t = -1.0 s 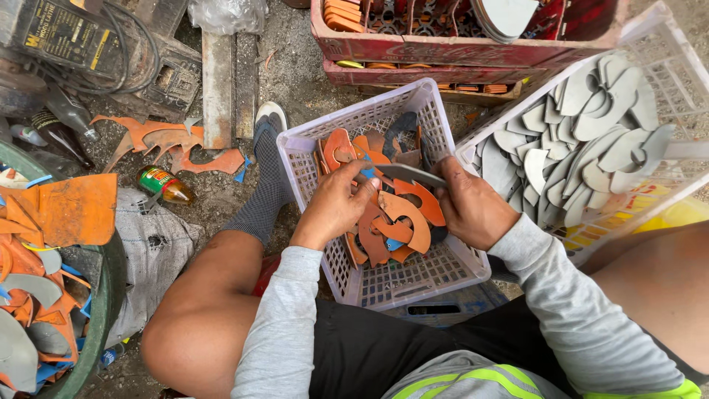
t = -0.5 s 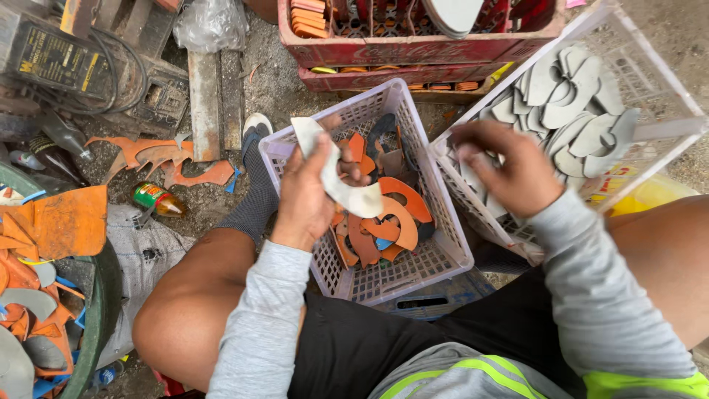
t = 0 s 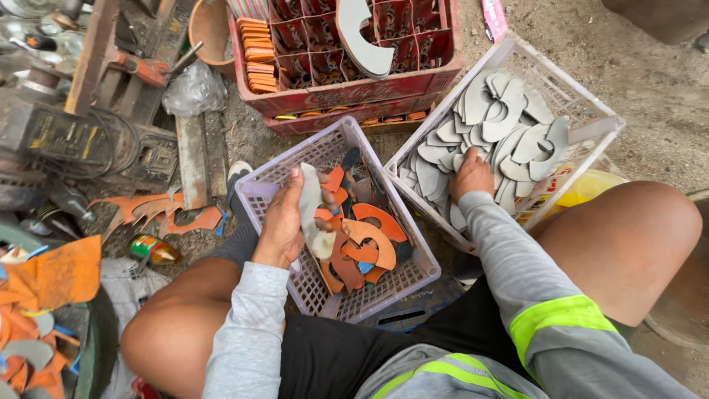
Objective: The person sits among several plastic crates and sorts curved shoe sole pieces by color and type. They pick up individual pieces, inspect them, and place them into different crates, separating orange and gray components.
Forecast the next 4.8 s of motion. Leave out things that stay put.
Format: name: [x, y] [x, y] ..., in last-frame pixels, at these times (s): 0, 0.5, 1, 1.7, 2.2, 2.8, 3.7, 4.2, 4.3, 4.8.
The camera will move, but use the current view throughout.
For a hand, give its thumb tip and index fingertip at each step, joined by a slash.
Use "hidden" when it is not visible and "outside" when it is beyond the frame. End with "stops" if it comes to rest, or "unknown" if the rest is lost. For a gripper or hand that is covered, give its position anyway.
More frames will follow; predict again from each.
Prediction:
gray curved sole piece stack: [309, 211] [358, 234] [308, 223] [309, 218] [321, 219] [331, 229] [361, 211] [337, 207] [337, 207] [325, 208]
cream curved sole piece: hidden [446, 171] [459, 154] [472, 163] hidden hidden hidden hidden hidden hidden
left hand: [292, 170]/[326, 180] [340, 194]/[363, 192] [289, 186]/[311, 185] [293, 182]/[312, 179] [307, 182]/[324, 175] [332, 189]/[345, 184] [347, 189]/[358, 179] [305, 175]/[320, 154] [311, 178]/[320, 152] [291, 172]/[307, 149]
right hand: [454, 174]/[469, 152] [463, 168]/[467, 140] [479, 154]/[478, 145] [501, 153]/[499, 134] outside [456, 134]/[442, 124] [367, 220]/[358, 189] [352, 249]/[355, 216] [351, 250]/[354, 216] [354, 262]/[341, 222]

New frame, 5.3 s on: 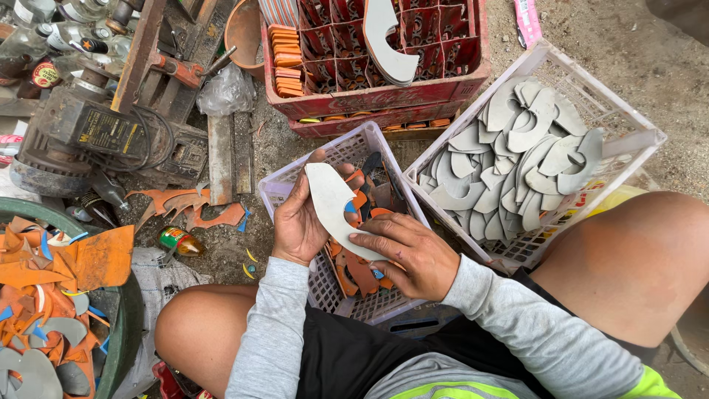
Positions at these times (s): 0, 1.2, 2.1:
gray curved sole piece stack: [336, 213] [348, 225] [362, 231]
gray C-shaped sole piece: hidden [446, 190] [512, 135]
left hand: [300, 176]/[322, 153] [336, 184]/[352, 175] [349, 188]/[365, 182]
right hand: [375, 270]/[350, 235] [445, 204]/[450, 178] [533, 128]/[536, 108]

